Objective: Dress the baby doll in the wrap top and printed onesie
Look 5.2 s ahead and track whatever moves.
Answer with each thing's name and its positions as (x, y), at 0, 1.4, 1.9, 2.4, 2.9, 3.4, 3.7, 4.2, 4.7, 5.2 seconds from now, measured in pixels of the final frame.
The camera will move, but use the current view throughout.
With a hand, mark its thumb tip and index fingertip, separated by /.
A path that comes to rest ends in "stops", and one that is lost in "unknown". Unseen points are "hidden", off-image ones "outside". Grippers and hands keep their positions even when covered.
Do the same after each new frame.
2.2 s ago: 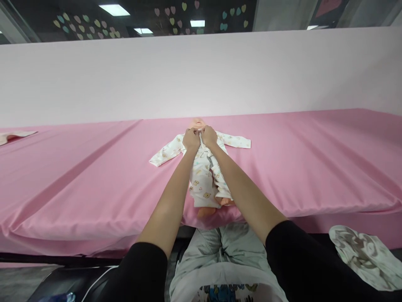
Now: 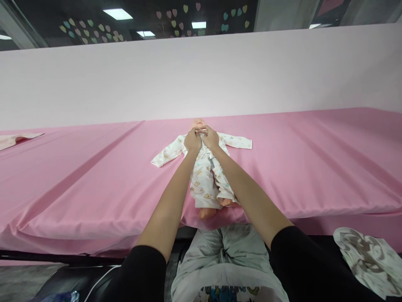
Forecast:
left hand: (197, 133)/(199, 130) (203, 140)/(201, 137) (201, 142)/(204, 138) (206, 142)/(203, 137) (204, 149)/(206, 150) (204, 147)/(205, 148) (202, 151)/(206, 149) (204, 150)/(207, 147) (205, 150)/(207, 148) (204, 147)/(204, 146)
right hand: (207, 137)/(201, 129) (207, 140)/(206, 141) (209, 141)/(205, 139) (211, 145)/(206, 140) (209, 150)/(208, 149) (208, 148)/(209, 149) (210, 148)/(208, 149) (211, 147)/(208, 148) (207, 146)/(208, 149) (212, 140)/(213, 143)

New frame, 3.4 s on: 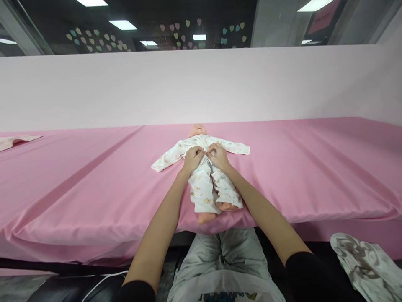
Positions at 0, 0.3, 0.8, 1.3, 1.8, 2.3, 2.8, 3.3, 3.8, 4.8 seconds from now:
white printed baby top: (204, 146) (204, 146) (204, 147) (204, 147) (205, 146) (218, 147) (226, 148) stops
left hand: (203, 152)/(204, 153) (202, 156)/(206, 154) (204, 155)/(207, 152) (205, 155)/(207, 153) (203, 152)/(204, 151) (166, 149)/(162, 142) (204, 154)/(198, 141) (203, 156)/(199, 151) (212, 174)/(200, 170) (216, 194)/(210, 176)
right hand: (207, 153)/(209, 154) (209, 153)/(207, 154) (210, 153)/(208, 153) (206, 151)/(207, 154) (211, 146)/(213, 149) (252, 144)/(250, 143) (204, 153)/(207, 138) (207, 156)/(214, 154) (214, 165)/(214, 162) (220, 180)/(220, 176)

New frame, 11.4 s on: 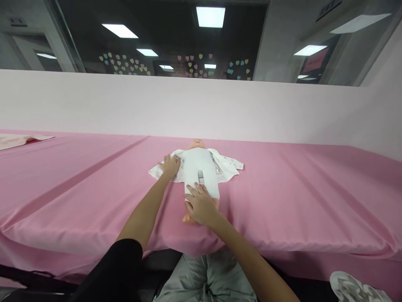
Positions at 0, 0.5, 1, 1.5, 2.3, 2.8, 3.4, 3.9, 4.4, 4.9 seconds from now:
baby doll: (200, 166) (199, 167) (203, 166) (204, 167) (212, 166) (218, 168) (211, 167) (199, 168) (201, 168) (187, 164)
white printed baby top: (180, 166) (177, 169) (177, 167) (172, 171) (177, 176) (180, 174) (187, 176) (187, 176) (221, 170) (215, 171)
left hand: (179, 158)/(178, 158) (173, 165)/(159, 160) (167, 168)/(156, 161) (165, 166)/(153, 157) (161, 171)/(161, 161) (157, 169)/(156, 163) unknown
right hand: (186, 202)/(184, 199) (187, 202)/(184, 198) (182, 187)/(183, 185) (171, 168)/(170, 167) (177, 167)/(176, 163) (174, 157)/(175, 153) (216, 165)/(219, 164) (205, 170)/(212, 170) (239, 173)/(240, 171) (242, 175)/(241, 175)

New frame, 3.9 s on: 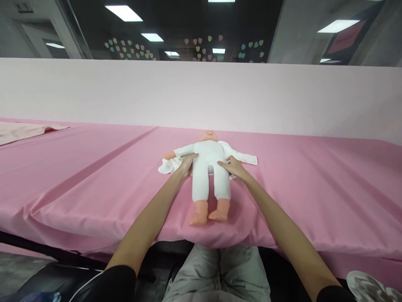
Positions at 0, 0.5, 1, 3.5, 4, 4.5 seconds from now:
baby doll: (209, 159) (216, 159) (200, 155) (146, 136) (144, 140) (142, 144)
white printed baby top: (232, 157) (233, 162) (227, 162) stops
left hand: (199, 154)/(199, 155) (209, 160)/(206, 156) (193, 156)/(191, 153) unknown
right hand: (218, 161)/(224, 162) (253, 165)/(253, 163) (256, 168)/(254, 167) (161, 132)/(165, 130) unknown

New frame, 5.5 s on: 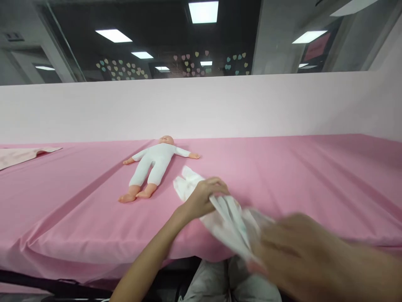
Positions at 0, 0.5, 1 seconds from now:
white printed baby top: (226, 216) (263, 261) (233, 235)
left hand: (221, 195)/(231, 197) (200, 208)/(221, 204) (195, 203)/(196, 215)

